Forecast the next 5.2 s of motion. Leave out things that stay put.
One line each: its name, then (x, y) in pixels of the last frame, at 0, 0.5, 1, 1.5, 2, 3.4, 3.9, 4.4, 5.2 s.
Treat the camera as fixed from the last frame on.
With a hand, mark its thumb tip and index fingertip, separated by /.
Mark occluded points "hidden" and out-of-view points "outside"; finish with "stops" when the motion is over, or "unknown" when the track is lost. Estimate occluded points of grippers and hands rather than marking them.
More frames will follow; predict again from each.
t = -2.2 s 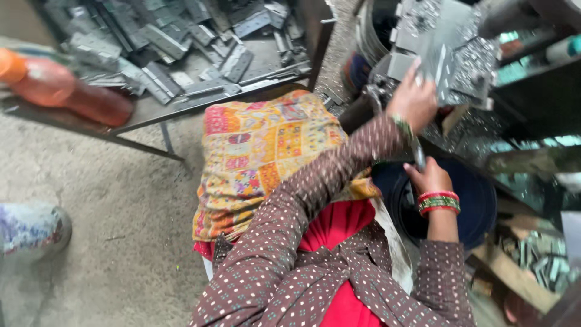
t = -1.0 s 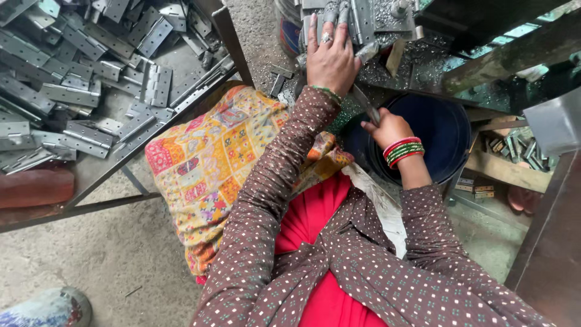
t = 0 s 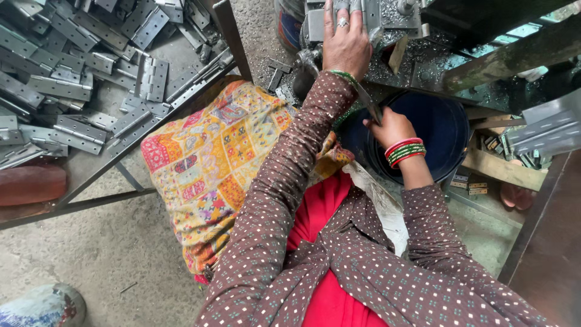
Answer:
metal machine lever handle: (369, 105) (359, 115) (367, 108) (368, 110) (370, 108) (362, 96) (366, 98) (364, 104) (355, 93)
left hand: (363, 36)/(353, 13) (362, 37)/(352, 16) (365, 22)/(358, 8) (361, 21)/(361, 13) (357, 24)/(356, 15) unknown
right hand: (365, 122)/(382, 121) (356, 128)/(370, 121) (361, 125)/(374, 124) (365, 127)/(382, 121) (365, 127)/(382, 120) (364, 116)/(379, 116) (365, 116)/(381, 119) (363, 122)/(380, 124) (356, 109)/(375, 110)

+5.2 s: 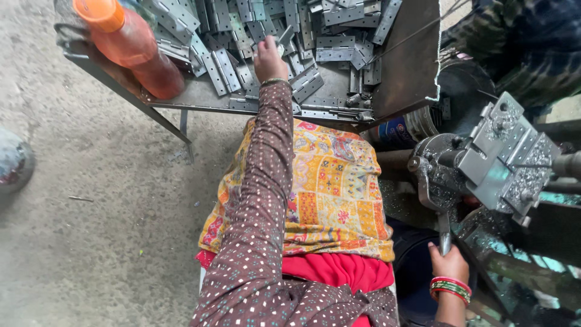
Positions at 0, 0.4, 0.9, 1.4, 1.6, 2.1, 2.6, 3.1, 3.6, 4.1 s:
metal machine lever handle: (444, 232) (450, 230) (451, 230) (448, 232) (448, 231) (448, 230) (479, 240) (509, 243) hidden hidden
steel hinge: (283, 41) (356, 86) (498, 146) (484, 167) (479, 166) (494, 168) (470, 195) (513, 257) (497, 248) (498, 255)
left hand: (273, 52)/(272, 42) (351, 88)/(352, 75) (476, 164)/(495, 153) (454, 163)/(481, 158) (450, 163)/(472, 154) (465, 184)/(482, 176) (453, 192)/(458, 184) (476, 255)/(494, 251) (471, 244)/(480, 234) (482, 251)/(499, 238)
right hand: (431, 241)/(443, 253) (435, 239)/(446, 248) (433, 242)/(445, 249) (432, 241)/(444, 249) (433, 241)/(444, 248) (433, 241)/(444, 247) (462, 242)/(479, 237) (533, 263)/(525, 250) (518, 265)/(521, 248) (509, 261)/(504, 245)

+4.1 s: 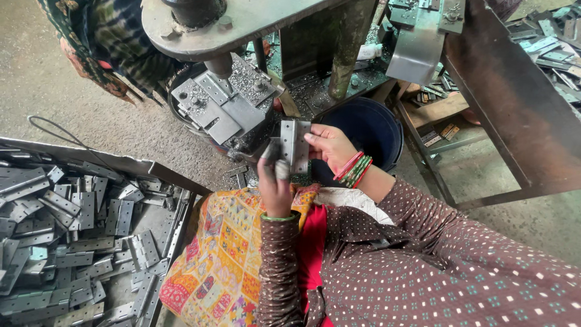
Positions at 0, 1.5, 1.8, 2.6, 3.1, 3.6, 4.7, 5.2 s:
steel hinge: (295, 147) (256, 95) (257, 91) (257, 91) (255, 87) (254, 86) (239, 97) (263, 94)
left hand: (280, 165)/(272, 148) (261, 108)/(255, 100) (261, 107)/(255, 97) (260, 102)/(256, 97) (257, 97)/(252, 90) (254, 92)/(251, 86) (260, 100)/(253, 87) (275, 111)/(262, 101)
right hand: (307, 137)/(296, 132) (315, 161)/(328, 156) (317, 161)/(329, 156) (320, 164)/(331, 155) (319, 163)/(328, 155) (319, 165)/(328, 158) (318, 157)/(330, 148) (320, 156)/(332, 147)

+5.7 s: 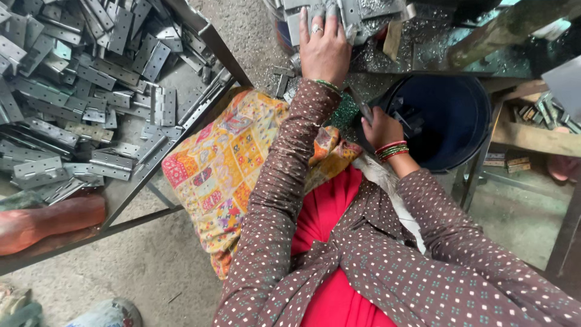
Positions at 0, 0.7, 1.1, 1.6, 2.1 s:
steel hinge: (341, 14) (344, 11) (349, 17) (347, 18) (350, 4)
left hand: (340, 35)/(333, 16) (341, 27)/(335, 14) (341, 25)/(340, 19) (342, 28)/(340, 15) (345, 13)/(342, 7)
right hand: (362, 121)/(372, 117) (364, 123)/(377, 122) (372, 124)/(390, 120) (369, 127)/(386, 120) (370, 119)/(382, 116)

